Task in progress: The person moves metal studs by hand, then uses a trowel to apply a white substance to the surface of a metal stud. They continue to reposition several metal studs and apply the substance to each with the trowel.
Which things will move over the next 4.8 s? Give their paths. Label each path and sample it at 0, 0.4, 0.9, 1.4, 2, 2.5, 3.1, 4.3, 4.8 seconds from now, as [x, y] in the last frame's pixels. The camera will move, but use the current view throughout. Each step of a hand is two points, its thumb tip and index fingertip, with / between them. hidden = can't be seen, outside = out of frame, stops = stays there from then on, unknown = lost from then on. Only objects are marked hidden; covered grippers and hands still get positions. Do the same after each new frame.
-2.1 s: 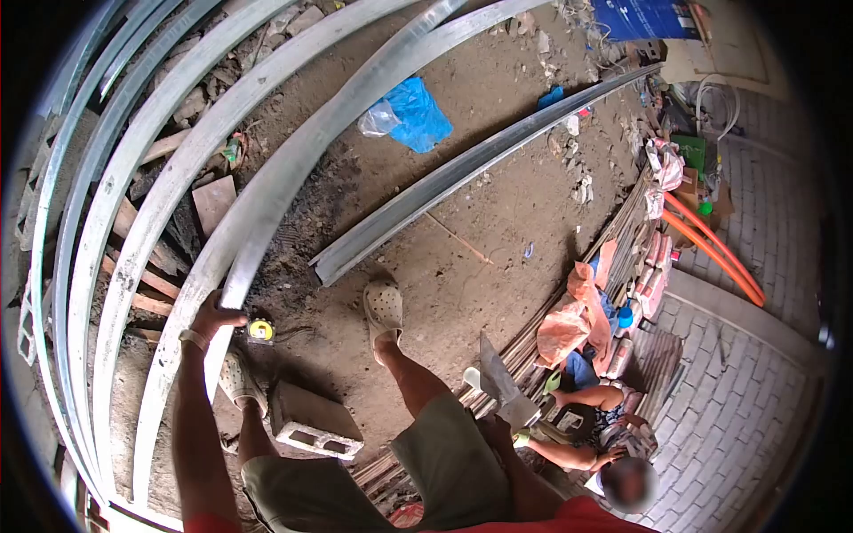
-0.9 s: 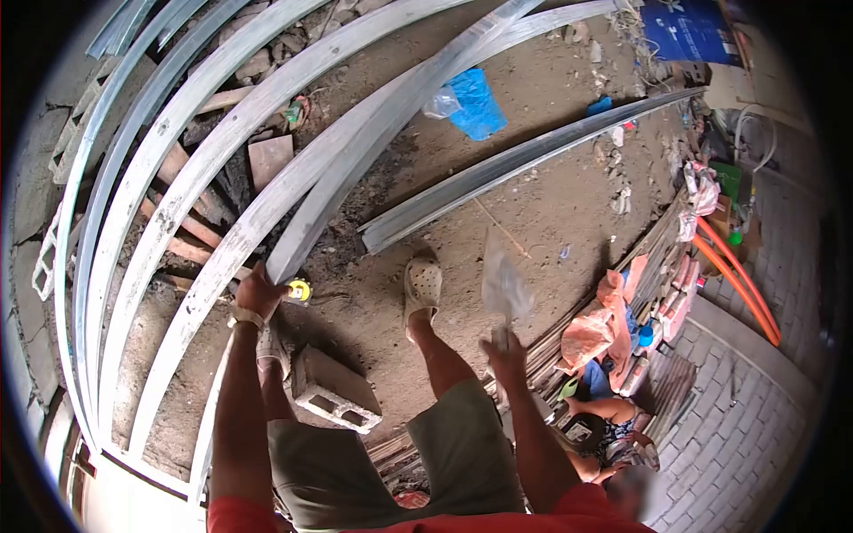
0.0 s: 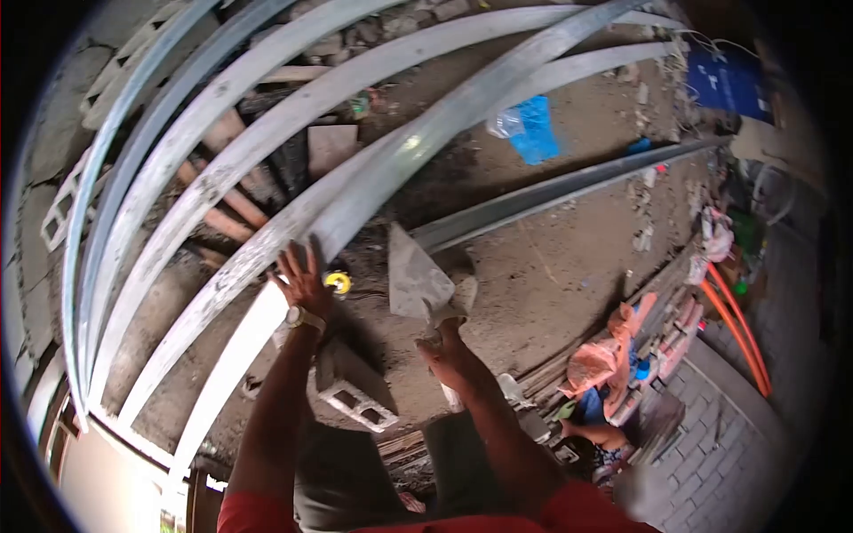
long galvanized metal stud: [373, 183] [383, 178] [384, 129] stops
pointed trowel with white handle: [421, 290] [536, 329] [562, 353] [534, 440] [609, 402] [705, 276] [749, 130] [683, 8] outside
left hand: [318, 280]/[302, 237] [306, 293]/[300, 253] [270, 388]/[263, 374] [283, 474]/[247, 450] [678, 361]/[664, 309] [633, 107]/[599, 77] [686, 76]/[668, 66] [724, 104]/[712, 104] [719, 107]/[711, 109]
right hand: [426, 346]/[442, 330] [521, 368]/[520, 372] [553, 393]/[552, 394] [524, 460]/[524, 461] [599, 425]/[593, 428] [704, 296]/[701, 301] [756, 147]/[750, 154] [701, 22]/[695, 14] [667, 9]/[659, 1]

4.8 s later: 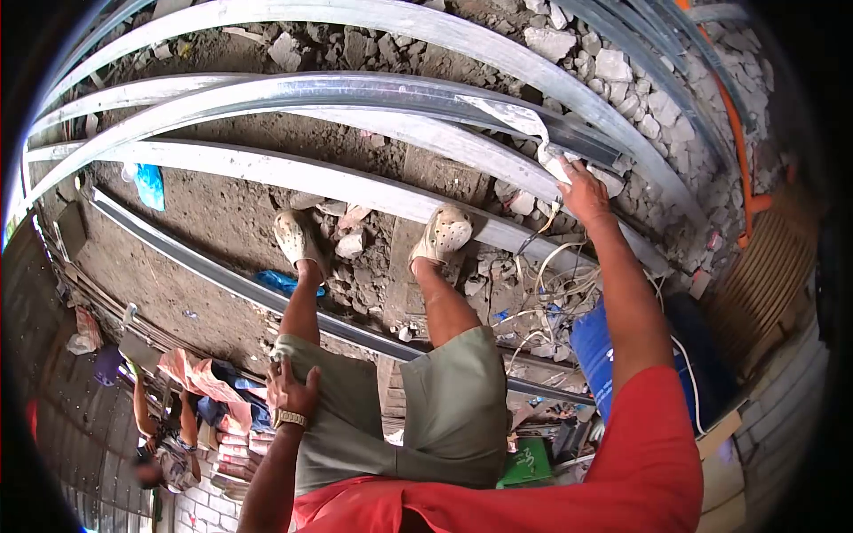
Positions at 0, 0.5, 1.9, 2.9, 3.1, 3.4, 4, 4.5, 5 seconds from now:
left hand: [315, 374]/[283, 355] [312, 368]/[281, 352] [305, 361]/[279, 344] [307, 365]/[281, 347] [305, 366]/[279, 348] stops
right hand: [560, 184]/[561, 157] [568, 182]/[570, 155] [545, 197]/[551, 168] [563, 178]/[570, 162] [547, 183]/[557, 169] [559, 182]/[569, 168] [563, 180]/[573, 165] [549, 184]/[561, 170] [550, 185]/[563, 173]

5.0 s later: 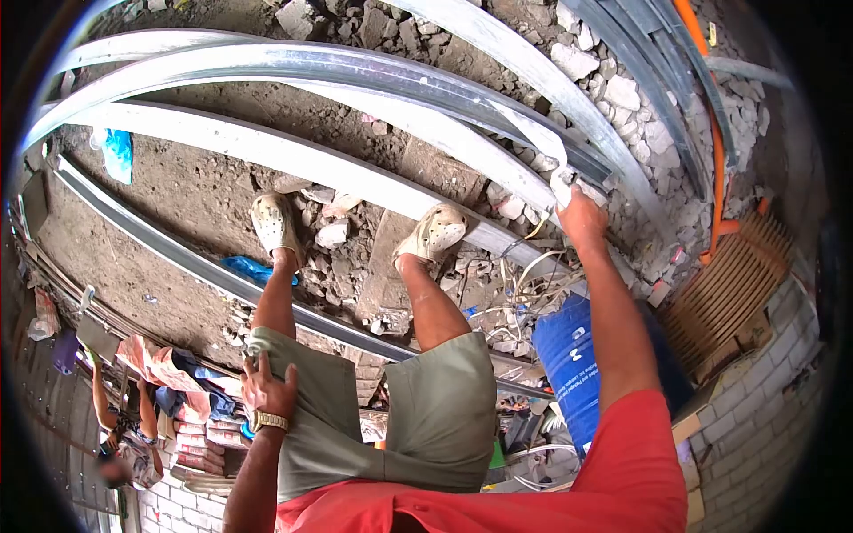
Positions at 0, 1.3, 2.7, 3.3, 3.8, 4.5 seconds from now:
pointed trowel with white handle: [544, 140] [501, 116] [487, 118] [467, 114] [461, 125] [477, 121]
left hand: [289, 372]/[261, 353] [278, 369]/[251, 349] stops
right hand: [558, 202]/[571, 192] [521, 180]/[537, 170] [510, 188]/[524, 178] [479, 178]/[499, 159] [474, 195]/[493, 177] [507, 168]/[523, 150]

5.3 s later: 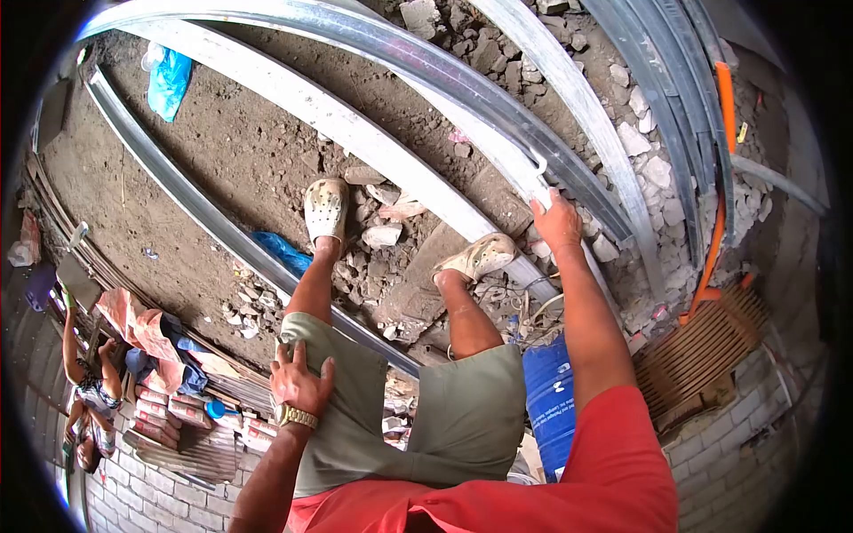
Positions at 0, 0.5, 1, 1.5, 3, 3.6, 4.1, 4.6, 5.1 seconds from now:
pointed trowel with white handle: [529, 151] [535, 150] [529, 151] [393, 61] hidden hidden hidden hidden hidden
left hand: [327, 364]/[297, 342] [324, 363]/[295, 339] [324, 363]/[296, 341] [317, 368]/[286, 346] [80, 384]/[93, 379] unknown
right hand: [535, 200]/[551, 191] [540, 202]/[558, 192] [534, 206]/[552, 198] [421, 117]/[450, 111] unknown

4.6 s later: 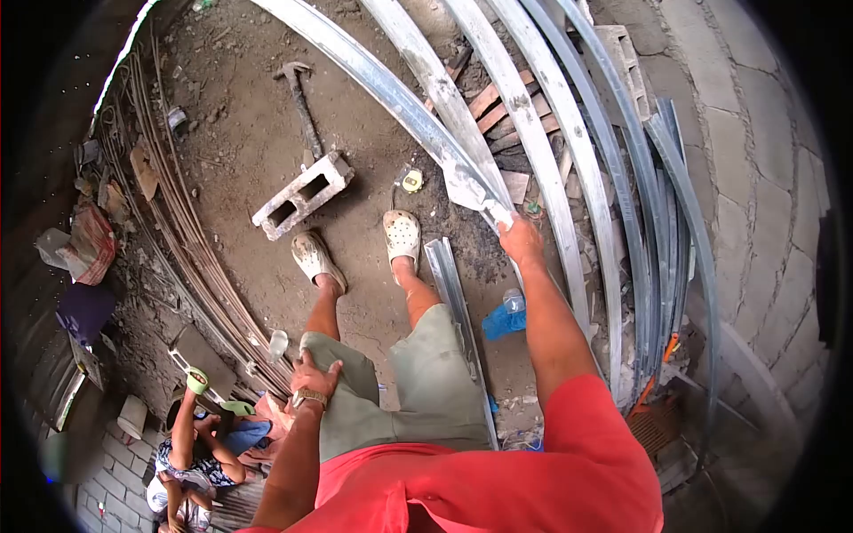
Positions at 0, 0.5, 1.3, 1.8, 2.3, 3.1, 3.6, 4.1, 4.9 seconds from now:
pointed trowel with white handle: [473, 191] [464, 192] [463, 190] [461, 171] [458, 173] [447, 166] [415, 127] [432, 144] [475, 290]
left hand: [340, 366]/[300, 350] [326, 359]/[295, 344] [325, 359]/[296, 343] [326, 358]/[297, 342] [324, 359]/[296, 343] [322, 357]/[294, 343] [324, 358]/[296, 345] [320, 358]/[293, 344] [190, 359]/[183, 354]
right hand: [501, 226]/[513, 217] [493, 233]/[506, 223] [497, 225]/[508, 218] [503, 203]/[514, 198] [490, 201]/[501, 199] [486, 194]/[496, 189] [457, 149]/[472, 145] [477, 154]/[489, 146] [505, 331]/[513, 333]

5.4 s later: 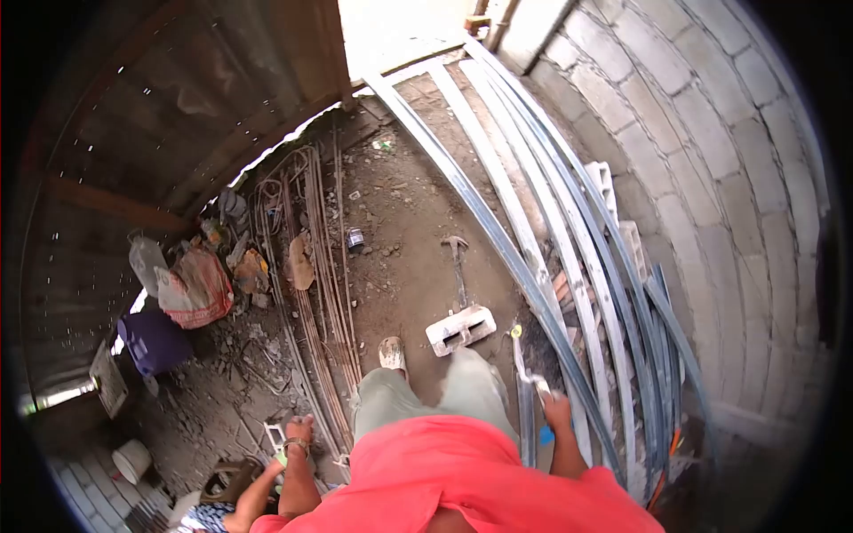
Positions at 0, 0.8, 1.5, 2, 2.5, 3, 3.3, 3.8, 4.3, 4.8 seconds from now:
long galvanized metal stud: [509, 253] [509, 253] [509, 253] [508, 205] [493, 235] [508, 225] [510, 223] [490, 197] [457, 172] [446, 171]
pointed trowel with white handle: [522, 366] [498, 254] [498, 225] [424, 245] [423, 249] stops
left hand: [311, 415]/[309, 423] [326, 231]/[314, 235] [374, 85]/[368, 87] [415, 107]/[427, 101] [422, 143]/[428, 138] [430, 121]/[425, 126] [427, 129]/[436, 124] [423, 136]/[444, 130] [430, 133]/[423, 137] [424, 134]/[425, 132]
right hand: [544, 395]/[549, 397] [521, 250]/[524, 266] [498, 206]/[494, 220] [432, 220]/[426, 233] [478, 207]/[461, 214] [482, 195]/[478, 185] [488, 207]/[489, 196] [485, 202]/[474, 208] [490, 195]/[475, 206] [481, 212]/[474, 215]

